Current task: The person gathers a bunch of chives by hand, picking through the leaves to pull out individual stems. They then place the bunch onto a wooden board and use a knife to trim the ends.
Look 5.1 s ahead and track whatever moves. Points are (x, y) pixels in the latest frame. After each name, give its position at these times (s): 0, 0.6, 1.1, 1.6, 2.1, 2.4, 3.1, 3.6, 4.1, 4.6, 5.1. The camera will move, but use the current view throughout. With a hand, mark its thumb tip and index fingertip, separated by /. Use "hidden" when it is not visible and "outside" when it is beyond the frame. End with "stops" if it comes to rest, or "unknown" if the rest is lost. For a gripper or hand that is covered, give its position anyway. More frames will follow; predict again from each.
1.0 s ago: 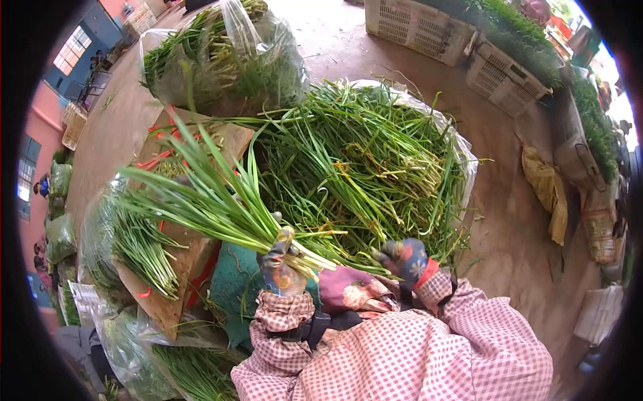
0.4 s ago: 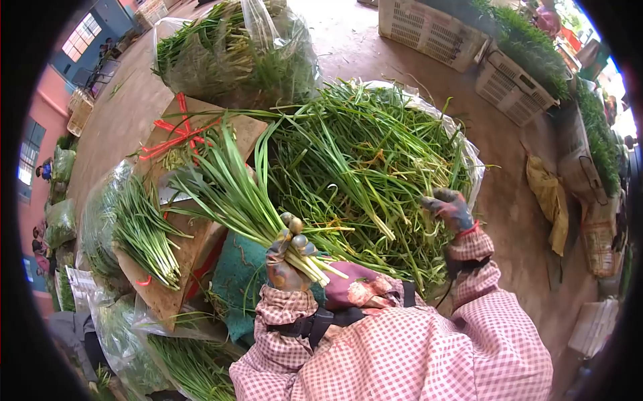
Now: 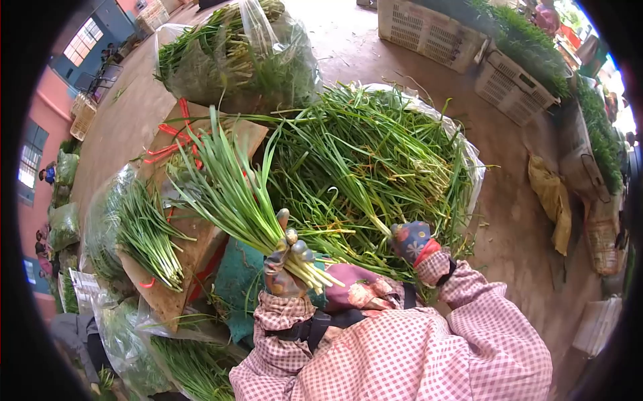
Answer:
bunch of green chives: (244, 206) (247, 202) (276, 194) (269, 202) (264, 191) (244, 209) (249, 200) (276, 205) (248, 203) (238, 207) (242, 213)
thick leafy chive stalk: (358, 192) (349, 177) (317, 212) (307, 216) (311, 215) (291, 230) (325, 193) hidden hidden hidden hidden
thin chive stalk: hidden hidden hidden hidden hidden hidden hidden (343, 204) (348, 211) (353, 178) (342, 196)
left hand: (277, 243)/(284, 212) (298, 237)/(297, 217) (303, 234)/(313, 223) (301, 240)/(312, 227) (296, 229)/(313, 224) (291, 232)/(286, 221) (288, 242)/(293, 213) (314, 248)/(325, 230) (289, 247)/(292, 211) (281, 247)/(282, 223) (292, 248)/(289, 224)
right hand: (389, 239)/(399, 231) (395, 234)/(389, 241) (372, 276)/(378, 269) (370, 249)/(357, 246) (356, 243)/(345, 238) (380, 233)/(374, 233) (355, 249)/(345, 247) (329, 260)/(323, 265) (384, 251)/(392, 241) (391, 225)/(384, 234) (396, 246)/(372, 258)

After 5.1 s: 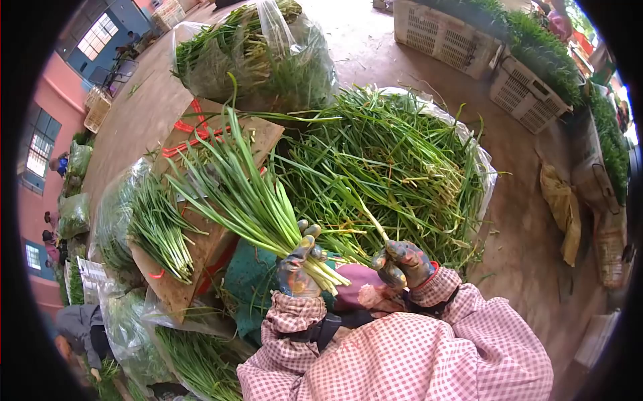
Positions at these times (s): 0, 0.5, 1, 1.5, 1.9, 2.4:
bunch of green chives: (256, 209) (279, 202) (280, 202) (281, 201) (280, 201) (252, 215)
thin chive stalk: (355, 196) (321, 218) (320, 228) (320, 227) (319, 228) (303, 233)
left hand: (304, 245)/(302, 222) (311, 238)/(332, 223) (322, 243)/(321, 221) (309, 253)/(318, 231) (309, 258)/(330, 235) (290, 259)/(294, 222)
right hand: (405, 248)/(382, 259) (368, 280)/(364, 284) (379, 257)/(366, 246) (350, 258)/(347, 249) (349, 252)/(345, 249) (417, 258)/(415, 262)

